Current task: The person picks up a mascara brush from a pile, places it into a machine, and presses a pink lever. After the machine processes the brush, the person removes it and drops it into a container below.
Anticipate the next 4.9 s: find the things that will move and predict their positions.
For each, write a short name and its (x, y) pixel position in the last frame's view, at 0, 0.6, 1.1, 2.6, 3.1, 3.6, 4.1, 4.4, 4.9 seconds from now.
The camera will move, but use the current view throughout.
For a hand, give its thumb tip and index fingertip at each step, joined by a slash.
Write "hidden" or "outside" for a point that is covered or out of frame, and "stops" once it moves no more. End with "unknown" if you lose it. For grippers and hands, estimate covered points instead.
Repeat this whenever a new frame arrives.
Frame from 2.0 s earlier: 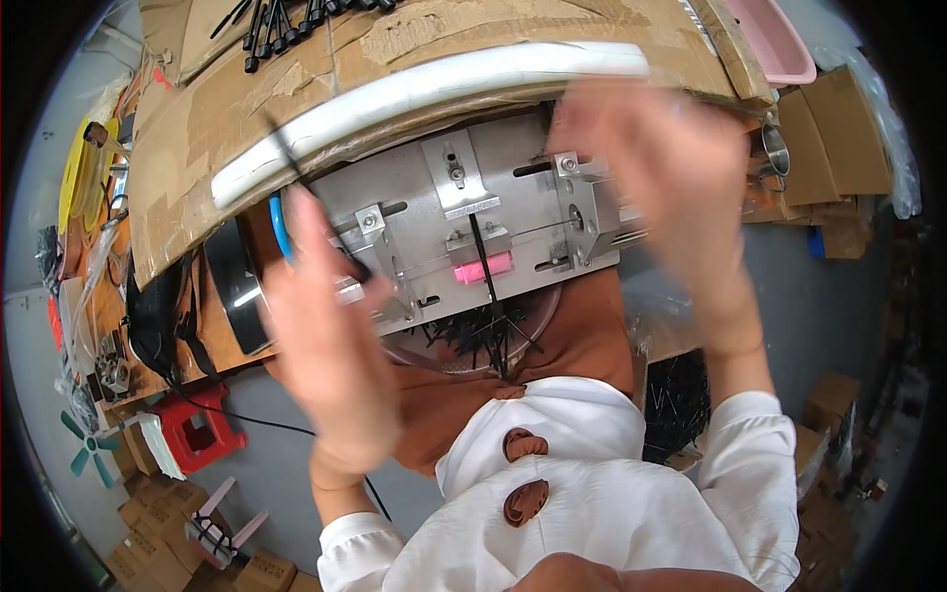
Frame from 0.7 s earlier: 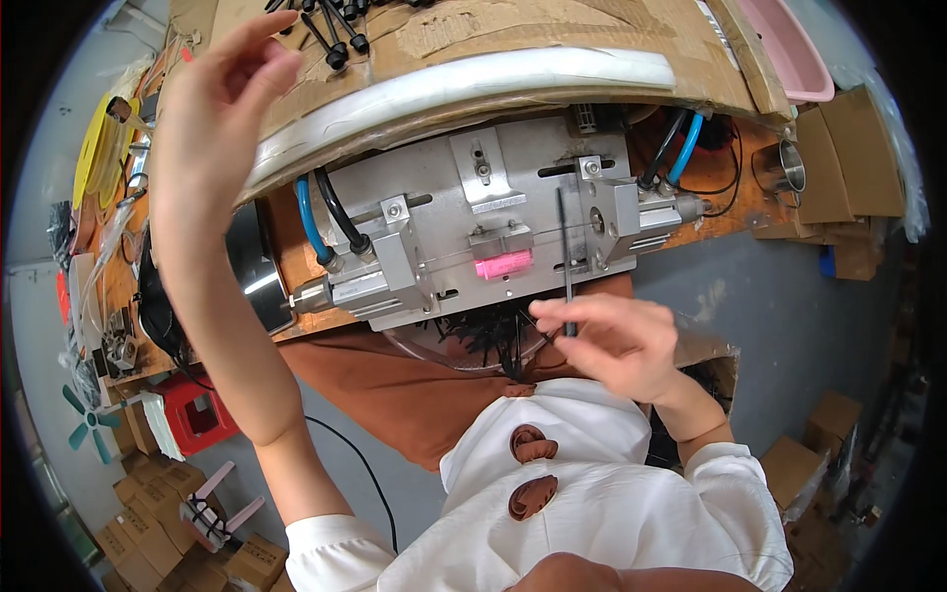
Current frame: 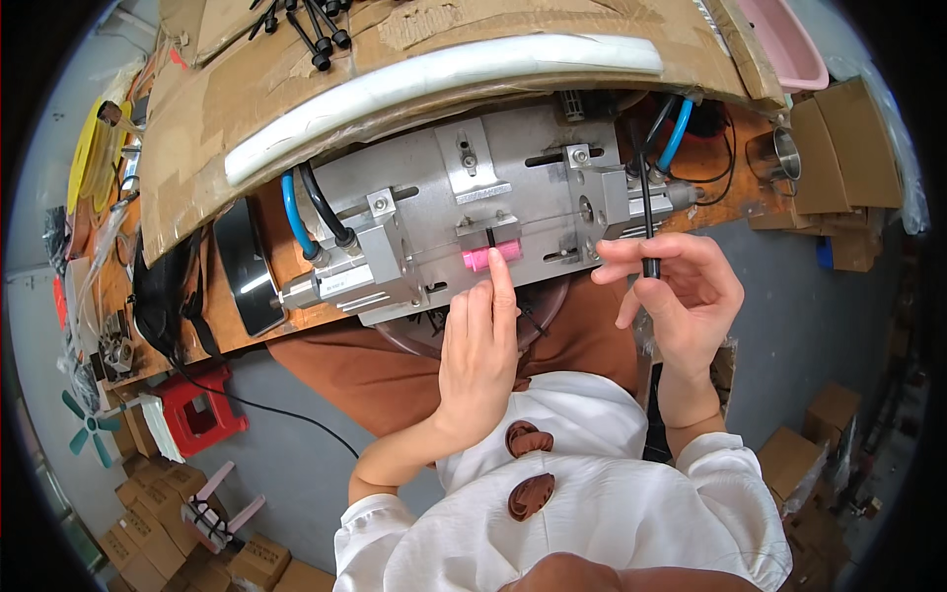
black mascara brush: (648, 215) (668, 110) hidden hidden (766, 14) (766, 14) hidden hidden hidden
black mascara brush: hidden (296, 43) (299, 49) (490, 238) hidden hidden hidden hidden hidden
black mascara brush: hidden hidden hidden hidden outside outside (466, 237) (492, 236) (501, 268)
black mascara brush: hidden hidden hidden hidden hidden hidden hidden (717, 3) (522, 251)
left hand: (496, 320)/(496, 249) (592, 256)/(625, 179) (306, 94)/(306, 66) (452, 338)/(443, 260) (399, 10)/outside outside (468, 325)/(473, 254) (493, 323)/(500, 253) (365, 112)/(367, 57)
right hand: (626, 286)/(640, 239) (634, 211)/(650, 176) outside (516, 318)/(497, 251) outside outside outside (761, 44)/(724, 16) (527, 319)/(529, 261)

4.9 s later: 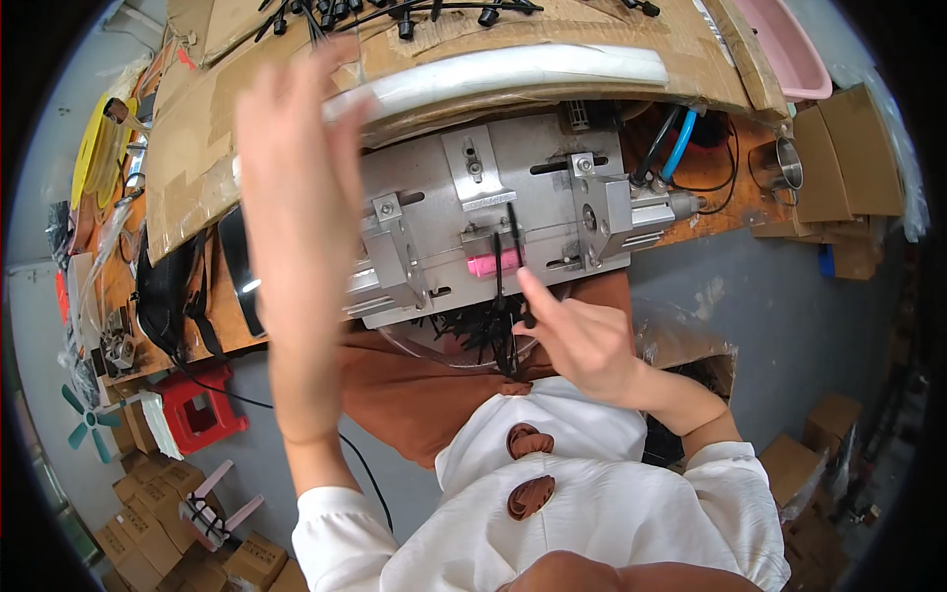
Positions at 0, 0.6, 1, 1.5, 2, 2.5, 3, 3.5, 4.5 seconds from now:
black mascara brush: (519, 259) (486, 265) (486, 265) hidden hidden hidden hidden hidden hidden
black mascara brush: hidden (252, 64) (456, 235) (485, 243) hidden hidden hidden hidden hidden
black mascara brush: hidden hidden hidden (685, 66) (491, 256) hidden hidden hidden hidden
black mascara brush: hidden (292, 50) (292, 50) (292, 50) (290, 59) (493, 256) (481, 230) hidden hidden
black mascara brush: hidden hidden hidden hidden hidden (359, 26) (643, 27) (491, 255) hidden
black mascara brush: hidden hidden hidden hidden hidden hidden (397, 23) (392, 52) (505, 259)
left hand: (364, 121)/(366, 68) (251, 87)/(254, 53) (462, 328)/(454, 255) (484, 326)/(485, 255) (307, 100)/(301, 89) (487, 339)/(497, 278) (467, 292)/(490, 223) (344, 111)/(368, 85) (446, 118)/(468, 50)
right hand: (525, 325)/(526, 269) (510, 217)/(483, 173) outside (645, 184)/(654, 148) (509, 322)/(491, 270) outside (588, 121)/(568, 31) (505, 326)/(492, 270) (683, 46)/(667, 26)

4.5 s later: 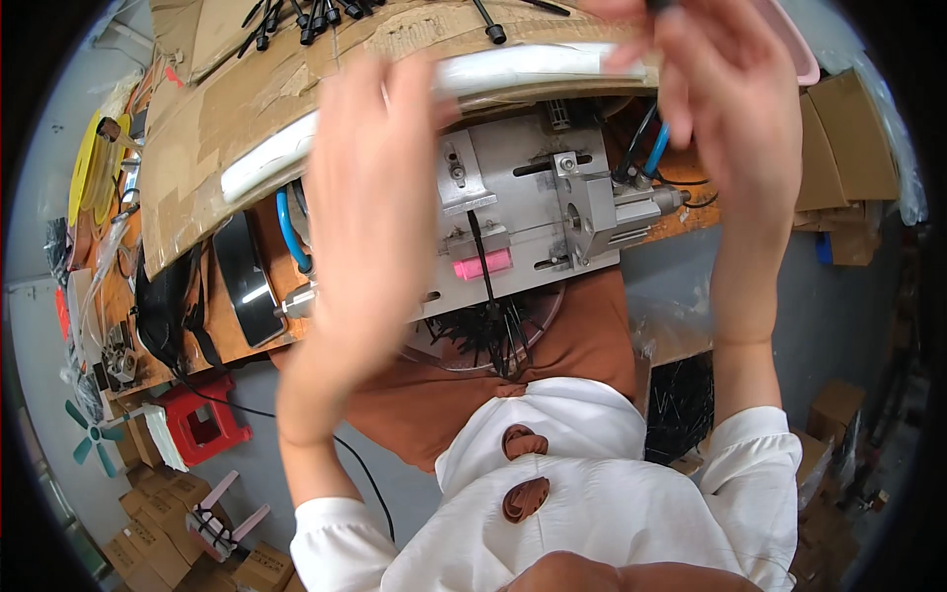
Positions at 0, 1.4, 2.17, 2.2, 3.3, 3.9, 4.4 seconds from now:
black mascara brush: hidden hidden (383, 37) (368, 43) (471, 244) hidden hidden
black mascara brush: hidden hidden hidden hidden (664, 6) (468, 257) (475, 266)
left hand: (416, 127)/(433, 58) (478, 333)/(475, 263) (367, 74)/(365, 47) (342, 85)/(338, 61) (485, 325)/(480, 261) (433, 14)/(407, 1) (361, 295)/(357, 243)
right hand: (647, 34)/(629, 15) outside outside outside (691, 53)/outside (491, 323)/(473, 273) (375, 19)/(354, 6)

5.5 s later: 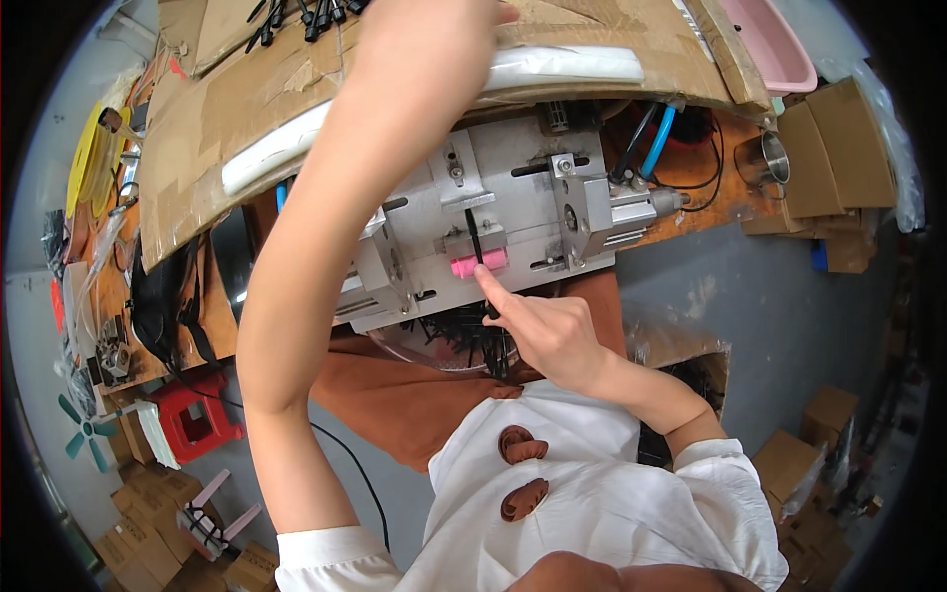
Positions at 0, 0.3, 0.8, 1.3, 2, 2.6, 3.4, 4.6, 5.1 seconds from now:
black mascara brush: (478, 249) (480, 269) hidden hidden hidden hidden hidden hidden hidden
black mascara brush: hidden (376, 194) (482, 240) hidden hidden hidden hidden hidden hidden
black mascara brush: hidden (412, 33) (412, 33) (446, 134) (480, 243) hidden hidden hidden hidden
left hand: (486, 12)/outside (398, 288)/(413, 210) (481, 332)/(489, 260) (431, 60)/(426, 46) (481, 331)/(487, 264) (452, 10)/outside (483, 324)/(490, 254) outside (444, 316)/(445, 240)
right hand: (498, 321)/(480, 267) (501, 147)/(478, 88) outside (504, 326)/(489, 276) outside (506, 321)/(489, 274) outside outside outside

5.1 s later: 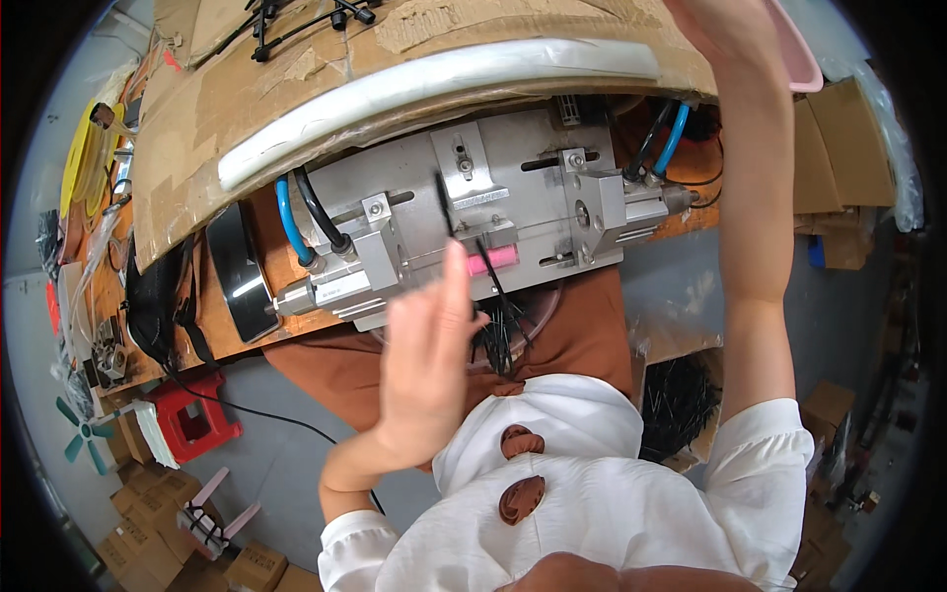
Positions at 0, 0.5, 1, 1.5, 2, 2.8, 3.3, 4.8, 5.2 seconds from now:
clear plastic bowl: (511, 323) (511, 323) (511, 323) (511, 323) (511, 323) (511, 323) (511, 323) (475, 321) (463, 316)
black mascara brush: (448, 219) (481, 242) hidden hidden hidden hidden hidden hidden hidden
black mascara brush: hidden (684, 80) (487, 246) hidden hidden hidden hidden hidden hidden
black mascara brush: hidden hidden hidden hidden (566, 242) (495, 260) (498, 284) hidden hidden
left hand: (452, 314)/(458, 236) (483, 325)/(493, 250) (384, 29)/(361, 4) (491, 333)/(499, 268) (471, 167)/(469, 97) (407, 46)/(396, 17) (414, 47)/(408, 16) (405, 329)/(407, 319) (382, 284)/(372, 268)
right hand: outside (662, 187)/(668, 129) (499, 321)/(490, 260) outside (554, 315)/(562, 259) (508, 320)/(491, 285) (508, 358)/(501, 341) (534, 362)/(533, 327) (462, 285)/(463, 249)

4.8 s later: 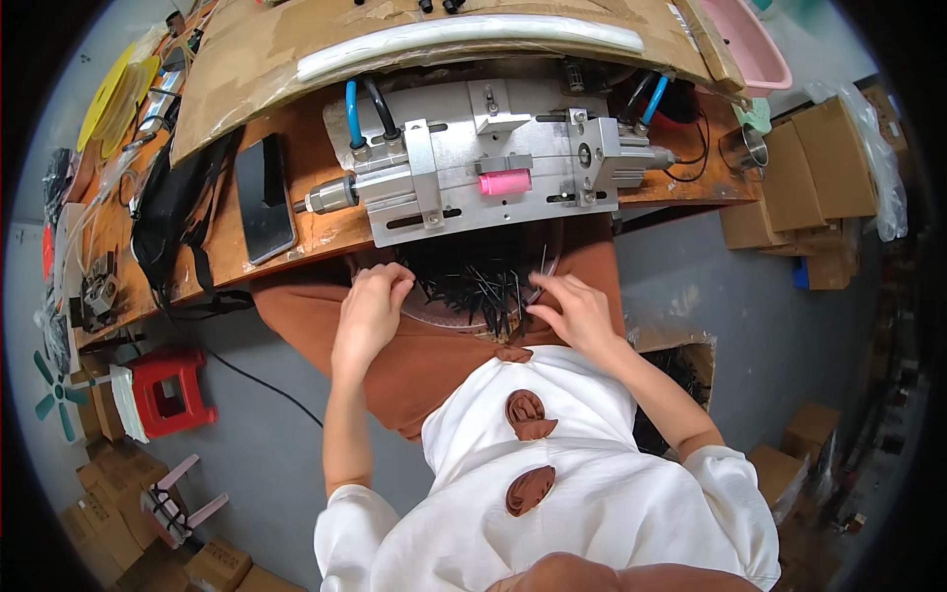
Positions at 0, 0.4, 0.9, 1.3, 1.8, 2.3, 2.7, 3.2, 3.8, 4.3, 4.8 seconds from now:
clear plastic bowl: (471, 278) (454, 295) (499, 264) (491, 221) stops
black mascara brush: hidden hidden outside outside outside (494, 173) (493, 178) hidden hidden hidden hidden
black mascara brush: hidden hidden hidden outside outside outside (684, 14) (494, 194) (510, 174) hidden hidden
black mascara brush: hidden hidden hidden hidden hidden outside outside outside outside (420, 101) (500, 158)
left hand: (403, 282)/(405, 274) (376, 262)/(367, 247) (473, 286)/(479, 271) (403, 22)/(420, 9) (384, 31)/(403, 7) (489, 261)/(498, 186) (488, 261)/(497, 191) (378, 27)/(384, 8) (356, 71)/(365, 39) (421, 222)/(404, 132) (493, 259)/(502, 189)
right hand: (526, 323)/(525, 287) (455, 262)/(457, 230) (553, 238)/(540, 228) outside outside outside (679, 82)/(677, 54) (506, 265)/(501, 204) outside outside outside

